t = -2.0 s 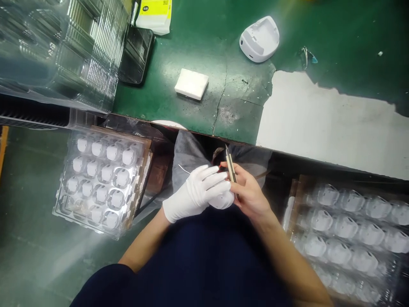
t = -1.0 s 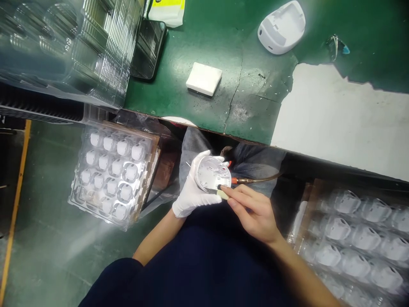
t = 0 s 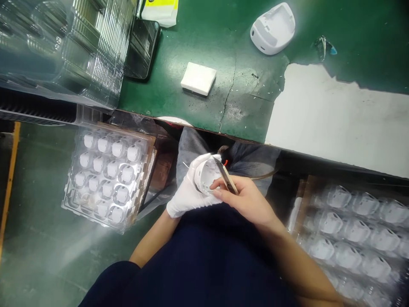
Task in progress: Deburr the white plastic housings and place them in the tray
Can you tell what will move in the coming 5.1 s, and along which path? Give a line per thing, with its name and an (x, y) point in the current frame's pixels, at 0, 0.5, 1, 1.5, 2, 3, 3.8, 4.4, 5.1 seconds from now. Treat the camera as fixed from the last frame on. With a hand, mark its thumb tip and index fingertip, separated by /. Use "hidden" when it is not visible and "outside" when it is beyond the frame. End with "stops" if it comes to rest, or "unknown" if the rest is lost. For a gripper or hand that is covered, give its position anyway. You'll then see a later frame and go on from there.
white plastic housing: (208, 177) (209, 182) (196, 176) (171, 165) (166, 161) (167, 181) (184, 169) (182, 158) (180, 159)
utility knife: (226, 177) (222, 177) (291, 123) (288, 118) (294, 122) stops
orange air blow gun: (226, 163) (226, 163) (226, 163) (226, 163) (215, 176) (227, 207) (247, 193) (234, 171) (226, 170)
left hand: (225, 202)/(211, 157) (227, 207)/(220, 162) (198, 202)/(191, 152) (166, 174)/(169, 149) (164, 154)/(166, 150) (165, 173)/(167, 169) (177, 160)/(181, 158) (178, 149)/(181, 148) (176, 151)/(180, 150)
right hand: (211, 191)/(211, 193) (206, 194)/(213, 199) (287, 134)/(293, 119) (280, 144)/(281, 125) (231, 179)/(226, 170) (238, 196)/(242, 200) (260, 188)/(257, 190) (249, 170)/(247, 175) (240, 170)/(239, 175)

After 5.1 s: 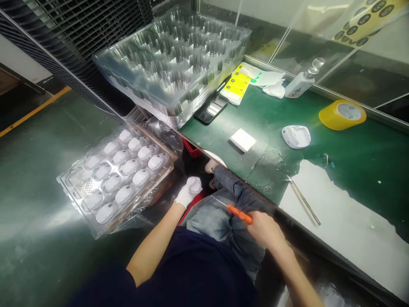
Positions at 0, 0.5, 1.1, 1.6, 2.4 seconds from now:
white plastic housing: (194, 185) (204, 179) (242, 215) (243, 211) (240, 220)
orange air blow gun: (240, 214) (219, 200) (211, 198) stops
left hand: (195, 176)/(197, 177) (210, 187)/(205, 172) (242, 203)/(244, 200) (249, 220)/(244, 206) (237, 205)/(237, 200)
right hand: (251, 220)/(246, 224) (229, 206)/(230, 194) (250, 210)/(241, 201) (253, 218)/(250, 201) (263, 223)/(256, 208)

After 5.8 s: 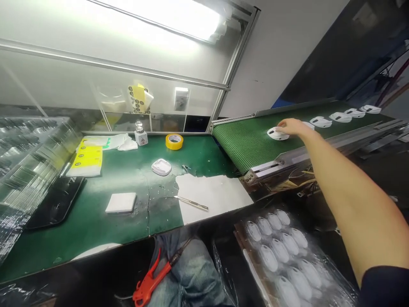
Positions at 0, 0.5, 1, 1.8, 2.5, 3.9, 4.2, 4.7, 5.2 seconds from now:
white plastic housing: (278, 133) (242, 137) (127, 290) (125, 271) (125, 272) (123, 278) (133, 278) (121, 280) (120, 287)
utility knife: (192, 203) (192, 203) (192, 203) (165, 284) (165, 291) (172, 264) (171, 255) (165, 260) (155, 296)
right hand: (273, 128)/(275, 130) (243, 145)/(245, 143) (174, 229)/(171, 221) (165, 291)/(151, 282) (166, 296)/(148, 288) (169, 276)/(162, 269) (159, 269)/(167, 263) (160, 275)/(158, 265) (156, 300)/outside

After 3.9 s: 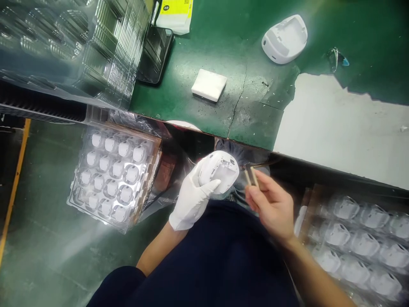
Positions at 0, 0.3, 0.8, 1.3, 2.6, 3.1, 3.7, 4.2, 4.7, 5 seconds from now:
white plastic housing: (219, 172) (223, 176) (212, 169) (211, 173) (190, 168) (189, 169) (187, 171) (182, 181) (191, 171) (194, 188)
utility knife: (252, 180) (255, 172) (247, 173) (226, 189) (232, 187) (228, 195) (276, 148) (270, 112) stops
white sponge block: (209, 85) (209, 85) (209, 85) (209, 85) (209, 85) (209, 85) (209, 85) (206, 84) (204, 191) (211, 128)
left hand: (223, 179)/(216, 153) (219, 174)/(214, 153) (206, 163)/(215, 155) (217, 174)/(212, 158) (189, 178)/(185, 148) unknown
right hand: (245, 187)/(238, 176) (239, 176)/(244, 175) (238, 182)/(235, 170) (227, 193)/(229, 208) (232, 193)/(222, 177) (227, 196)/(216, 181) (265, 148)/(264, 134) (210, 96)/(211, 71) (214, 205)/(197, 196) (211, 137)/(201, 125)

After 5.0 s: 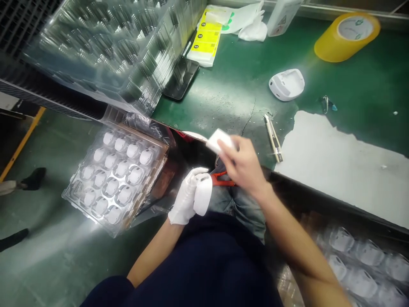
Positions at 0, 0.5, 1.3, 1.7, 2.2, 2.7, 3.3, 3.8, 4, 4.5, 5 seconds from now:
white plastic housing: (203, 194) (187, 178) (191, 167) (195, 173) (192, 167) (184, 168) (228, 194) (242, 198) (241, 198) (239, 194) (236, 195)
orange air blow gun: (220, 179) (217, 180) (251, 205) (255, 203) (253, 205) (229, 188) (226, 178) stops
white sponge block: (221, 143) (232, 107) stops
left hand: (198, 170)/(204, 170) (181, 166)/(191, 162) (191, 162)/(193, 156) (192, 161)/(195, 162) (189, 161)/(192, 161) (182, 161)/(180, 158) (220, 172)/(230, 178) (230, 180)/(239, 180) (230, 184)/(238, 178) (243, 209)/(239, 191) (233, 188)/(232, 174)
right hand: (223, 151)/(215, 139) (232, 187)/(225, 175) (268, 215)/(262, 219) (269, 212)/(264, 217) (268, 214)/(262, 217) (242, 194)/(242, 189) (240, 188)/(234, 175) (251, 191)/(236, 185) (250, 190)/(235, 185) (249, 204)/(247, 185) (260, 202)/(248, 195)

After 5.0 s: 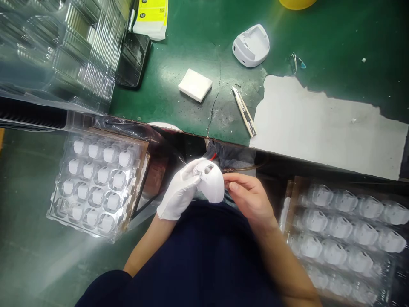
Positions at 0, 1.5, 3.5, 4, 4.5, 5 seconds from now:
white plastic housing: (210, 180) (213, 183) outside hidden hidden hidden
white plastic housing: (251, 46) (251, 46) (251, 46) (250, 42) (184, 158) (190, 169)
left hand: (204, 174)/(205, 159) (196, 169)/(204, 163) (243, 184)/(232, 168) (206, 186)/(208, 176) (176, 160)/(175, 133) (173, 157)/(189, 153)
right hand: (228, 184)/(218, 179) (223, 166)/(213, 167) outside (254, 51)/(282, 2) (186, 183)/(188, 137) (242, 115)/(240, 105)

